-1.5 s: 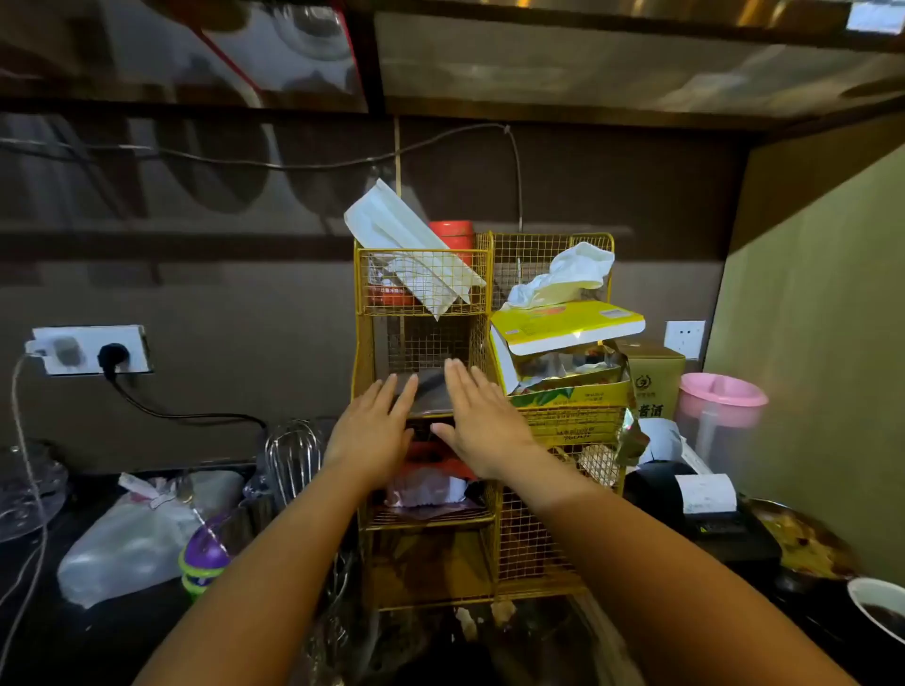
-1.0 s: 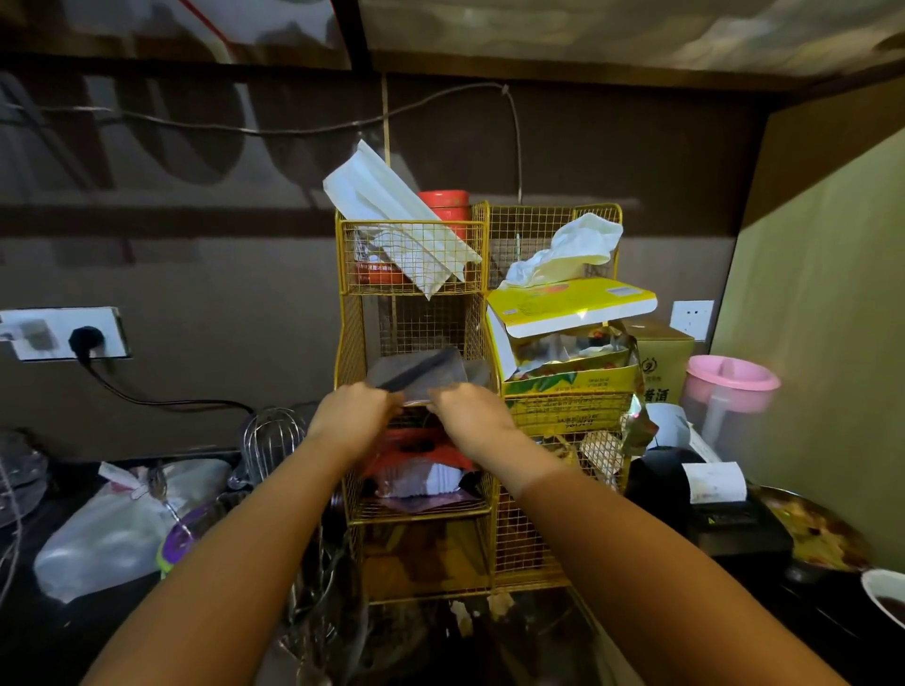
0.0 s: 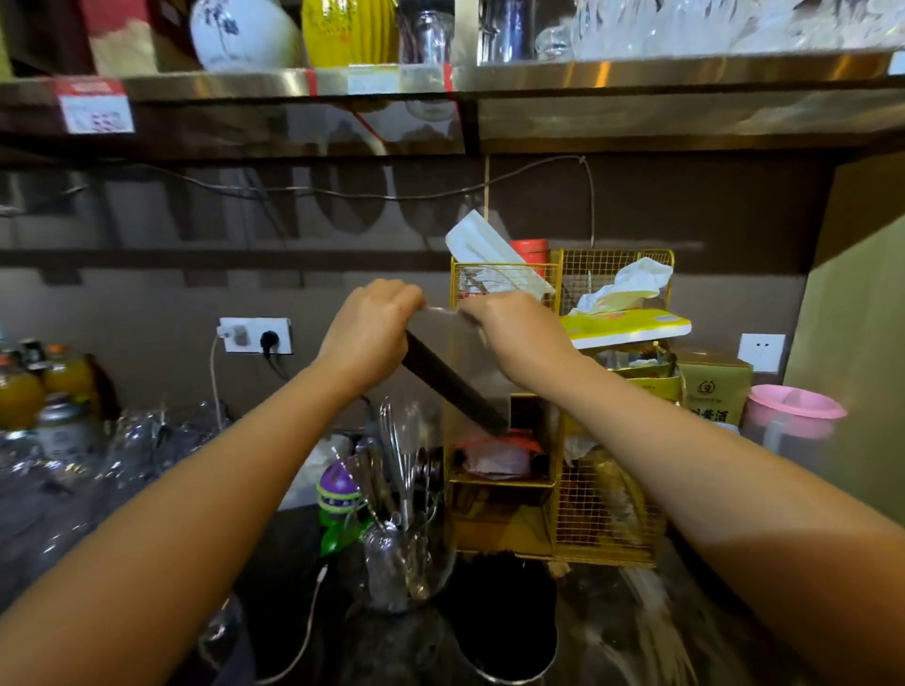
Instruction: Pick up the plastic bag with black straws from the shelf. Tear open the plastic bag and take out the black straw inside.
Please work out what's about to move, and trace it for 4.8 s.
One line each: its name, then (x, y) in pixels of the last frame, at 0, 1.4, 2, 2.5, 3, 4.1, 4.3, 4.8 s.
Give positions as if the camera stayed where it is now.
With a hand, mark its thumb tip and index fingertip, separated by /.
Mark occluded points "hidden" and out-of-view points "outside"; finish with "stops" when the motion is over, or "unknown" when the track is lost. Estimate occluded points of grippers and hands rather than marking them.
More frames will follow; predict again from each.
clear plastic zip bag: (452, 379) outside outside outside outside outside outside outside
bundle of black straws: (452, 385) outside outside outside outside outside outside outside
left hand: (392, 315)/(412, 300) outside outside outside outside outside outside outside
right hand: (486, 321)/(469, 319) outside outside outside outside outside outside outside

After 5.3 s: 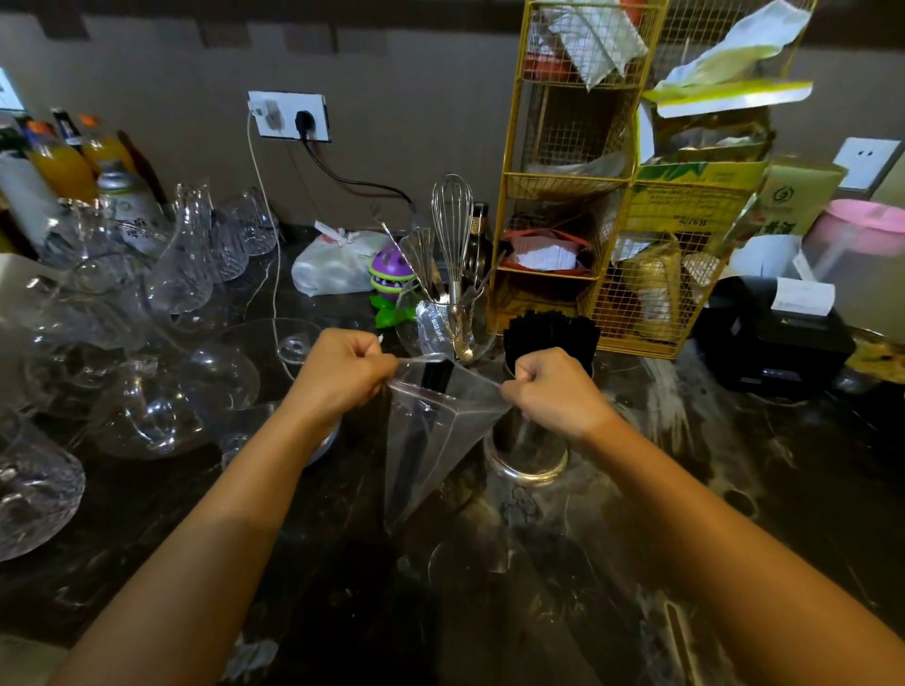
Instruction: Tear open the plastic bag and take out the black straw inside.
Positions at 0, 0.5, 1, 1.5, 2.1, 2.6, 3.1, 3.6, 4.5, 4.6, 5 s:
clear plastic zip bag: (436, 427) (483, 336) (514, 298) (560, 232) (583, 199) (587, 215) (605, 169) (523, 144) (415, 459) stops
bundle of black straws: (421, 421) (480, 346) (503, 319) (543, 270) (546, 212) hidden hidden hidden hidden hidden hidden
left hand: (389, 363)/(378, 378) (455, 311)/(460, 300) (537, 289)/(552, 284) (534, 244)/(549, 250) (550, 261)/(565, 234) (557, 275)/(575, 234) (542, 206)/(560, 204) (456, 160)/(465, 180) (386, 466)/(386, 423) (384, 473)/(395, 435) (386, 481)/(398, 449)
right hand: (503, 386)/(526, 395) (515, 295)/(462, 331) (535, 306)/(481, 288) (564, 258)/(545, 221) (575, 269)/(573, 250) (585, 274)/(578, 262) (606, 226)/(594, 218) (551, 185)/(549, 203) (447, 477)/(451, 431) (445, 480)/(446, 444) (432, 498)/(442, 462)

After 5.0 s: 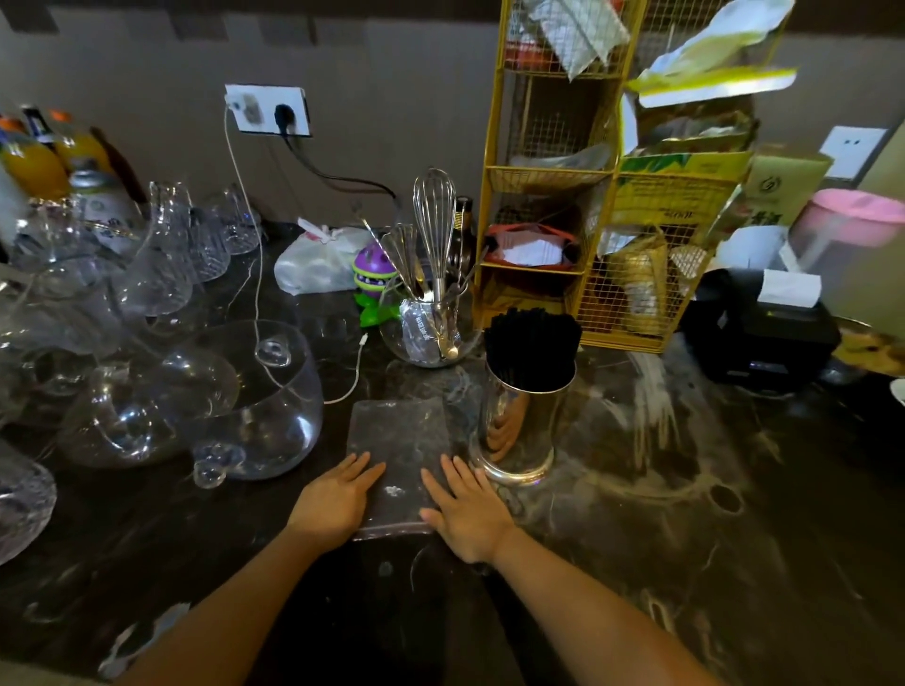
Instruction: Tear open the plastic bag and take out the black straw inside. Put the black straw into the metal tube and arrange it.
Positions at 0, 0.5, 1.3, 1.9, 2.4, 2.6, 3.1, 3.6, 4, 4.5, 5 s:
clear plastic zip bag: (400, 464) (437, 406) stops
small bunch of black straws: hidden hidden (522, 359) (545, 314) (581, 258) (608, 229) (585, 162) (574, 164) (562, 236) (547, 319) hidden
left hand: (369, 484)/(381, 451) (458, 400)/(462, 374) (524, 363)/(521, 342) (549, 301)/(551, 290) (626, 197)/(616, 197) (662, 159)/(660, 150) (592, 181)/(595, 170) (589, 112)/(608, 120) (580, 245)/(595, 246) (561, 332)/(557, 313) (550, 357)/(549, 319)
right hand: (414, 501)/(426, 463) (458, 402)/(450, 357) (518, 371)/(521, 356) (536, 316)/(533, 315) (576, 225)/(585, 226) (620, 185)/(629, 178) (695, 162)/(694, 173) (612, 223)/(596, 233) (586, 170)/(623, 103) (538, 290)/(534, 265) (540, 364)/(542, 346)

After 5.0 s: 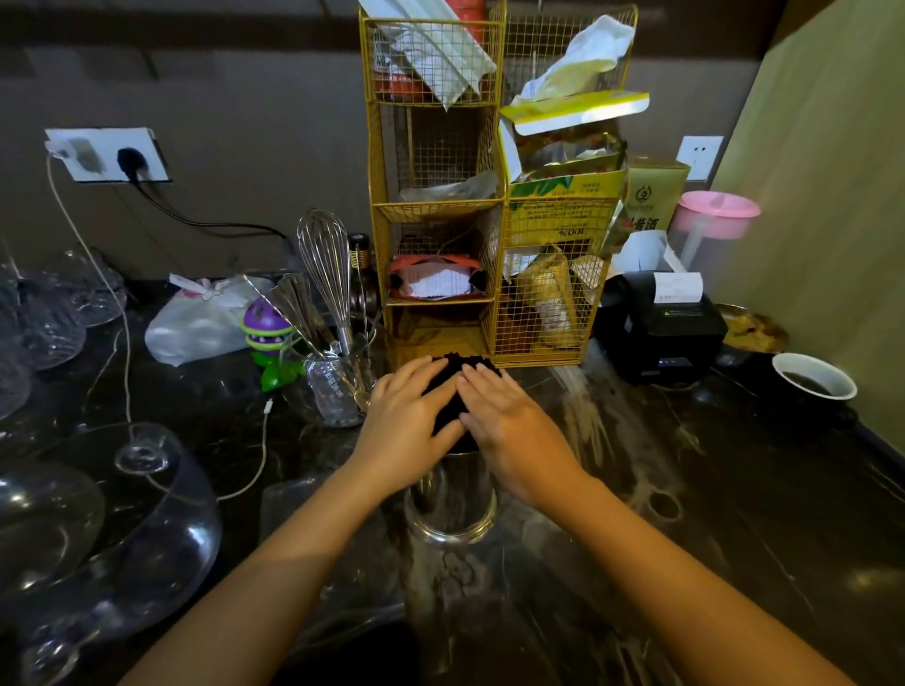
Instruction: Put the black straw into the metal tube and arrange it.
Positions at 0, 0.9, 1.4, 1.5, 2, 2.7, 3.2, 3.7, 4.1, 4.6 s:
few black straws: hidden (456, 378) (456, 383) (457, 385) (466, 378) (480, 322) (486, 316) (500, 227) (477, 186) (439, 180)
left hand: (471, 415)/(465, 367) (456, 388)/(460, 363) (453, 388)/(453, 379) (454, 387)/(453, 381) (462, 372)/(463, 371) (484, 263)/(487, 263) (496, 246)/(489, 230) (541, 300)/(557, 326) (428, 139)/(471, 139) (469, 124)/(497, 149)
right hand: (463, 420)/(462, 396) (458, 384)/(450, 367) (455, 395)/(450, 376) (456, 398)/(451, 379) (471, 374)/(458, 365) (473, 285)/(485, 260) (482, 268)/(486, 265) (530, 150)/(544, 144) (592, 147)/(603, 138) (503, 264)/(497, 264)

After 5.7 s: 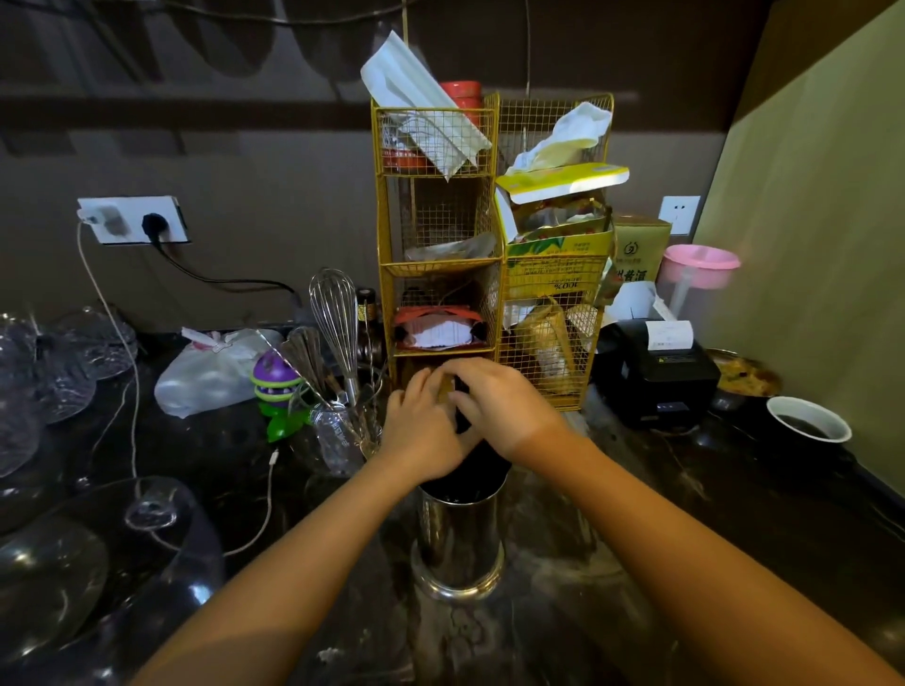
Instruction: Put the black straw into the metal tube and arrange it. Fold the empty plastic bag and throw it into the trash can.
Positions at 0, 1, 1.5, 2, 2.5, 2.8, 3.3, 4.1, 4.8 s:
clear plastic zip bag: (353, 615) (353, 615) (353, 615) (353, 615) (326, 627) (335, 646) (344, 633) (348, 637) (344, 647)
left hand: (482, 419)/(457, 382) (421, 415)/(402, 345) (304, 606)/(287, 526) outside/(288, 626) outside (273, 664)/(287, 685) (290, 645)/(276, 628) outside/(339, 615) (307, 635)/(307, 648)
right hand: (449, 388)/(433, 357) (400, 420)/(411, 359) (314, 608)/(315, 521) (421, 645)/(375, 599) (390, 645)/(387, 653) (381, 608)/(386, 627) (377, 597)/(389, 561) outside/(351, 624) (368, 615)/(367, 616)

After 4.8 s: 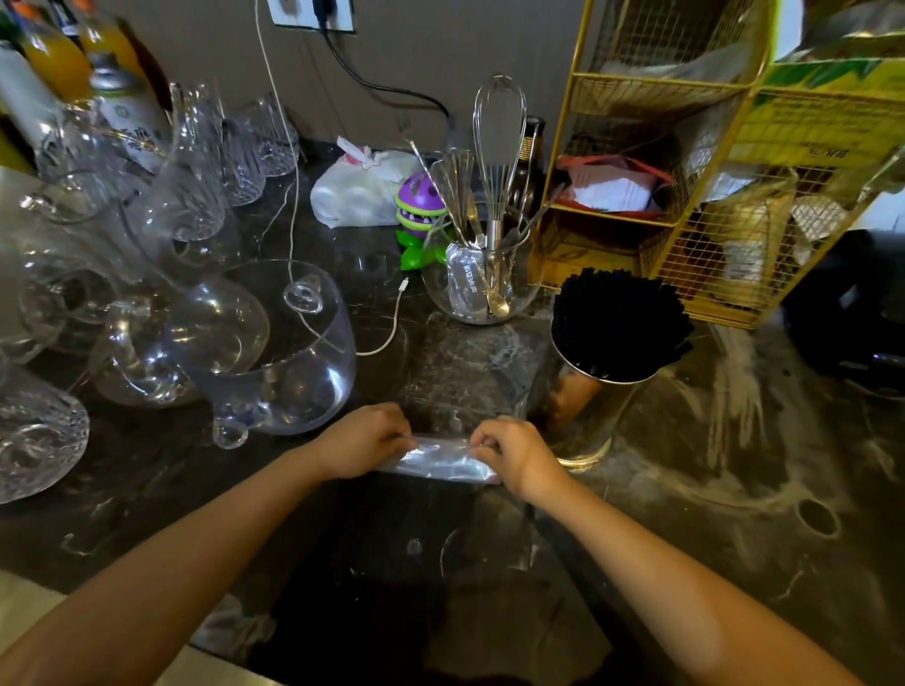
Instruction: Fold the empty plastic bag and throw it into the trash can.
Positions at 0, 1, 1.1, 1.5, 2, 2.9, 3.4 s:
clear plastic zip bag: (441, 460) (491, 471) (529, 482) outside outside outside outside
left hand: (415, 438)/(412, 448) (465, 461)/(479, 452) (500, 474)/(512, 461) (757, 672)/(771, 649) outside outside outside
right hand: (468, 444)/(467, 444) (512, 462)/(517, 460) (550, 477)/(554, 485) outside outside outside outside

